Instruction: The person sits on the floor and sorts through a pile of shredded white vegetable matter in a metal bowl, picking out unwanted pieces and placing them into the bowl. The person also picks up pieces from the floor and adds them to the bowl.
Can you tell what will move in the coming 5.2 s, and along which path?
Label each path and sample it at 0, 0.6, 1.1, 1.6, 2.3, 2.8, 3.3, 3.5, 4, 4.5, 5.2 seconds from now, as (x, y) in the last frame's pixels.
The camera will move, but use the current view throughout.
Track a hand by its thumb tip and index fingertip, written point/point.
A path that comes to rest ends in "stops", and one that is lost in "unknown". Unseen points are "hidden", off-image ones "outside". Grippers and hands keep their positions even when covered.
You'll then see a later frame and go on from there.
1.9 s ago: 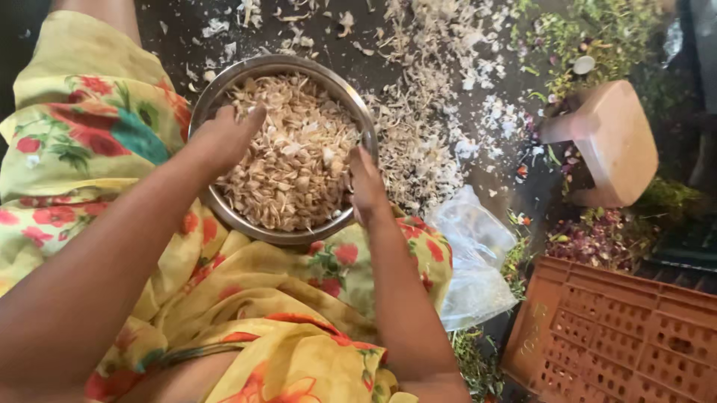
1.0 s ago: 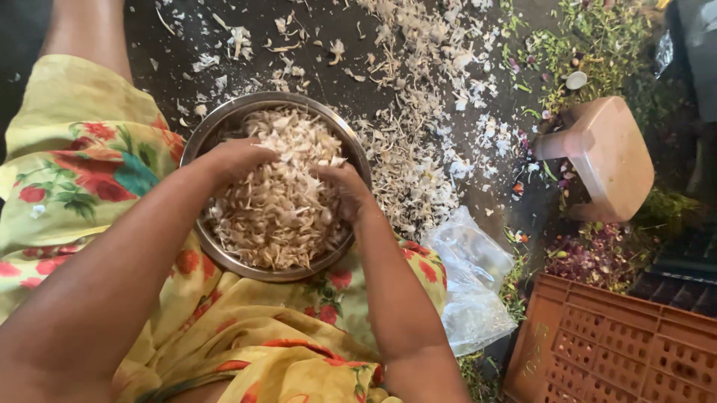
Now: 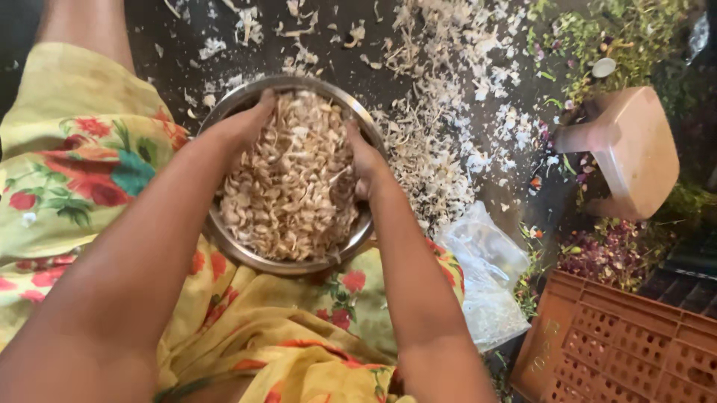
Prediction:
pile of garlic cloves and skins: (291, 177) (304, 172) (306, 162) (286, 187) (289, 159) (290, 183) (292, 188) (298, 189) (301, 176) (295, 162) (288, 152)
left hand: (272, 98)/(277, 119) (294, 141)/(266, 126) (350, 262)/(357, 257) (289, 119)/(263, 66) (303, 131)/(299, 112) (257, 88)/(254, 113) (281, 140)/(294, 138) (296, 150)/(297, 152) (262, 143)/(233, 125) (276, 93)/(271, 100) (237, 221)/(243, 217)
right hand: (349, 122)/(351, 146) (344, 170)/(350, 160) (467, 164)/(451, 164) (332, 128)/(334, 109) (318, 141)/(313, 114) (351, 118)/(350, 121) (323, 120)/(331, 126) (316, 145)/(315, 140) (358, 203)/(373, 179) (357, 134)/(344, 134) (332, 195)/(320, 183)

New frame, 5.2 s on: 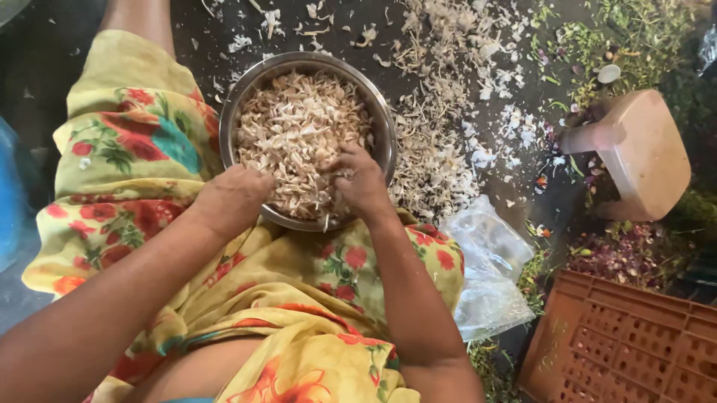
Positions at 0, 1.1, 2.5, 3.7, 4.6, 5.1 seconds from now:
pile of garlic cloves and skins: (303, 142) (309, 134) (309, 134) (309, 134) (309, 134) (306, 127)
left hand: (261, 192)/(265, 190) (306, 184)/(316, 175) (306, 171)/(305, 174) (418, 127)/(419, 101) (288, 138)/(293, 127) (251, 153)/(253, 147)
right hand: (338, 175)/(328, 165) (407, 145)/(393, 149) (321, 187)/(317, 179) (330, 138)/(334, 128) (366, 134)/(353, 138) (299, 194)/(290, 155)

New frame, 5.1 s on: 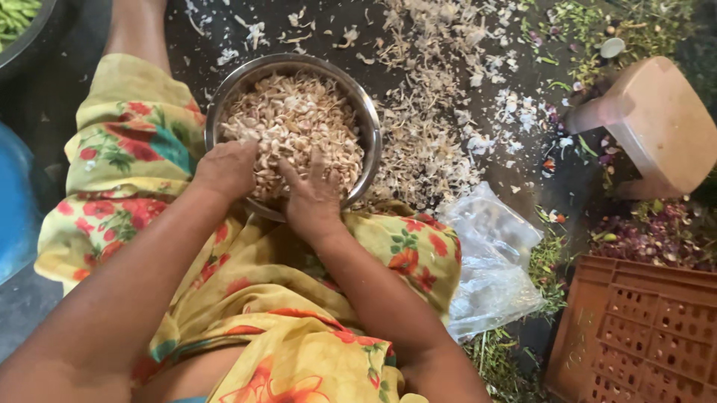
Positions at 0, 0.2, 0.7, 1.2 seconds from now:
left hand: (246, 165)/(248, 159) (249, 156)/(244, 148) (371, 131)/(369, 129) (320, 133)/(321, 136)
right hand: (292, 197)/(279, 160) (291, 175)/(277, 152) (341, 130)/(338, 120) (335, 139)/(329, 153)

